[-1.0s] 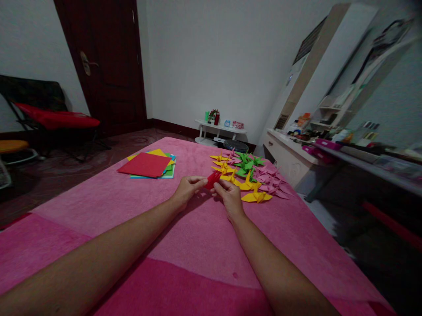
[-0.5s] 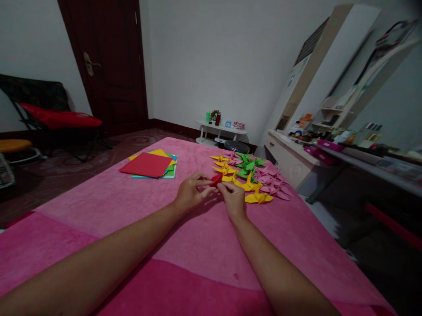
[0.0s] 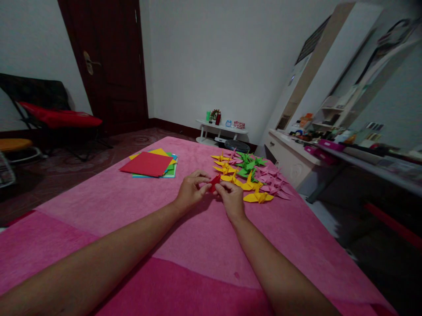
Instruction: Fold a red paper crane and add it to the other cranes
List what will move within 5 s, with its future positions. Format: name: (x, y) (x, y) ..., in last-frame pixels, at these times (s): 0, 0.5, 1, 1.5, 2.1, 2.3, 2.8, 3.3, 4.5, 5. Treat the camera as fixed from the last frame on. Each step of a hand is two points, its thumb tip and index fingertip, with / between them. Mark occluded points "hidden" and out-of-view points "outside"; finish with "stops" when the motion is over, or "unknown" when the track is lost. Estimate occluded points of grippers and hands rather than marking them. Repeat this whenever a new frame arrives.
red paper crane: (215, 183) (219, 187) (218, 186) (216, 186) (212, 187) (212, 187) (212, 187) (214, 198) (208, 184) (209, 181)
left hand: (211, 184)/(213, 184) (212, 188)/(215, 188) (211, 188)/(213, 190) (210, 185)/(212, 188) (207, 183)/(210, 178) (207, 183)/(212, 181) (213, 186)/(207, 195) (216, 192)/(207, 200) (205, 178)/(205, 185) (213, 184)/(211, 181)
right hand: (217, 185)/(215, 185) (221, 186)/(217, 185) (223, 185)/(217, 185) (222, 185)/(217, 186) (220, 187)/(215, 188) (220, 187)/(215, 187) (214, 186)/(217, 193) (215, 186)/(219, 194) (215, 184)/(215, 185) (217, 183)/(217, 184)

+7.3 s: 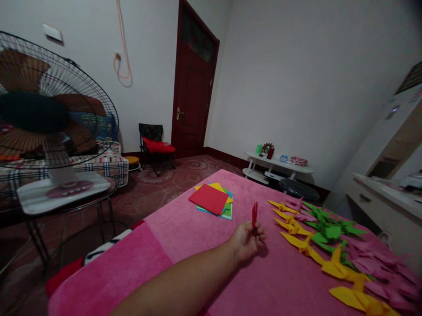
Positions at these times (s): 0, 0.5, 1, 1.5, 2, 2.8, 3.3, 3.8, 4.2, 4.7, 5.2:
red paper crane: (255, 217) (254, 217) (265, 225) (287, 248) (278, 264) (288, 253) (286, 248) (286, 253) (283, 259) (283, 256) (285, 261)
left hand: (257, 227)/(256, 226) (257, 228)/(256, 227) (269, 243)/(263, 241) (288, 260)/(287, 269) (286, 249)/(280, 255) (298, 269)/(286, 252) (293, 267)/(287, 255) (285, 268)/(293, 273) (282, 266)/(285, 266) (284, 263)/(282, 253) (287, 267)/(283, 251)

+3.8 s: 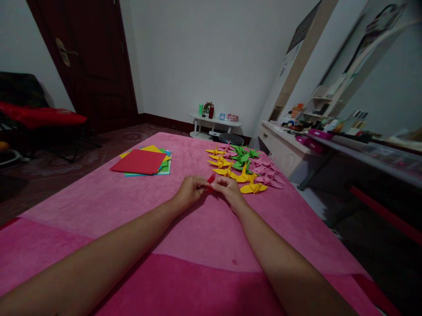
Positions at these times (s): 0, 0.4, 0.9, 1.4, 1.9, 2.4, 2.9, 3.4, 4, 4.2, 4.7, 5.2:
left hand: (210, 190)/(215, 190) (209, 189)/(212, 188) (209, 186)/(209, 181) (210, 187)/(210, 179) (212, 187)/(210, 180) (214, 185)/(210, 183) (209, 188)/(209, 184) (207, 183)/(210, 180) (214, 185)/(214, 187) (213, 184)/(209, 173) (212, 185)/(211, 180) (212, 184)/(211, 181)
right hand: (212, 184)/(214, 186) (210, 191)/(213, 187) (212, 183)/(214, 184) (212, 183)/(215, 188) (214, 181)/(216, 187) (213, 182)/(217, 186) (211, 183)/(215, 187) (214, 179)/(210, 175) (215, 178)/(216, 181) (214, 180)/(214, 181) (215, 183)/(215, 173) (214, 184)/(214, 174)

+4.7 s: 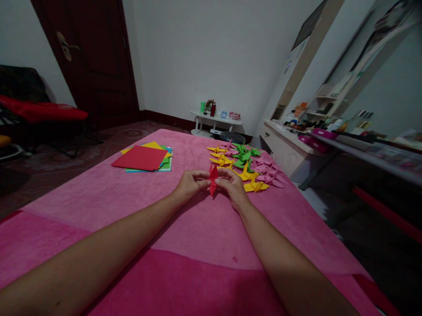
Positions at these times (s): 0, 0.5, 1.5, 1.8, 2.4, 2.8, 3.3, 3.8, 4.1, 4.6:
red paper crane: (213, 180) (212, 178) (213, 184) (211, 181) (211, 177) (212, 178) (210, 180) (215, 174) (218, 177) (222, 176)
left hand: (214, 183)/(212, 177) (213, 182)/(213, 179) (211, 181)/(211, 180) (213, 183)/(210, 180) (213, 181)/(204, 172) (213, 182)/(211, 179) (213, 180)/(209, 183) (216, 182)/(215, 184) (216, 180)/(210, 189) (215, 178)/(200, 189)
right hand: (216, 180)/(217, 171) (216, 181)/(216, 172) (218, 184)/(214, 182) (217, 182)/(213, 182) (211, 182)/(213, 180) (214, 181)/(216, 185) (212, 181)/(215, 189) (216, 177)/(216, 186) (214, 177)/(215, 183) (220, 173)/(220, 187)

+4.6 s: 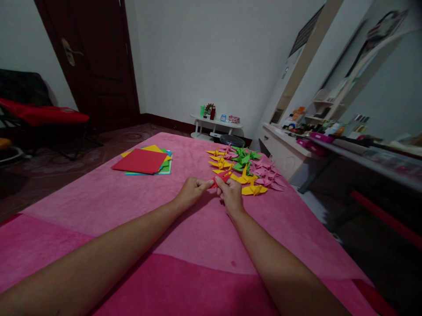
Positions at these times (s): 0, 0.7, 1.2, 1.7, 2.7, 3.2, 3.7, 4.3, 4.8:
red paper crane: (221, 179) (211, 185) (218, 181) (207, 177) (206, 181) (210, 182) stops
left hand: (214, 181)/(199, 192) (213, 178)/(209, 191) (212, 178)/(208, 186) (207, 182)/(209, 179) (206, 179)/(204, 181) (208, 181)/(206, 186) (205, 178)/(202, 185) (206, 178)/(207, 179) (207, 181)/(214, 178)
right hand: (218, 177)/(219, 190) (215, 177)/(213, 195) (221, 175)/(219, 190) (226, 176)/(215, 177) (210, 182)/(213, 180) (214, 180)/(218, 184) (218, 179)/(219, 182) (217, 178)/(219, 181) (220, 179)/(223, 182)

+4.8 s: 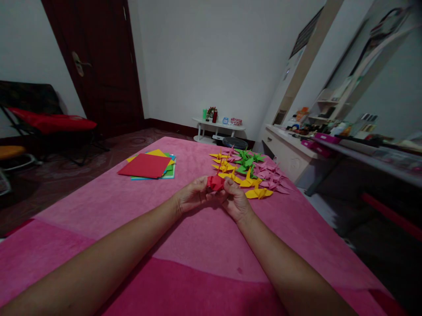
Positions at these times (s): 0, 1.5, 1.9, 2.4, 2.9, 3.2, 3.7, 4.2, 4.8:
left hand: (211, 186)/(218, 182) (209, 187)/(214, 191) (210, 188)/(219, 187) (210, 181)/(215, 180) (203, 185)/(202, 185) (196, 184)/(200, 185) (204, 184)/(200, 189) (203, 189)/(199, 190) (200, 185)/(199, 186)
right hand: (224, 183)/(227, 186) (218, 185)/(217, 190) (221, 184)/(222, 188) (221, 179)/(220, 184) (222, 188)/(224, 190) (223, 190)/(224, 190) (225, 191)/(227, 191) stops

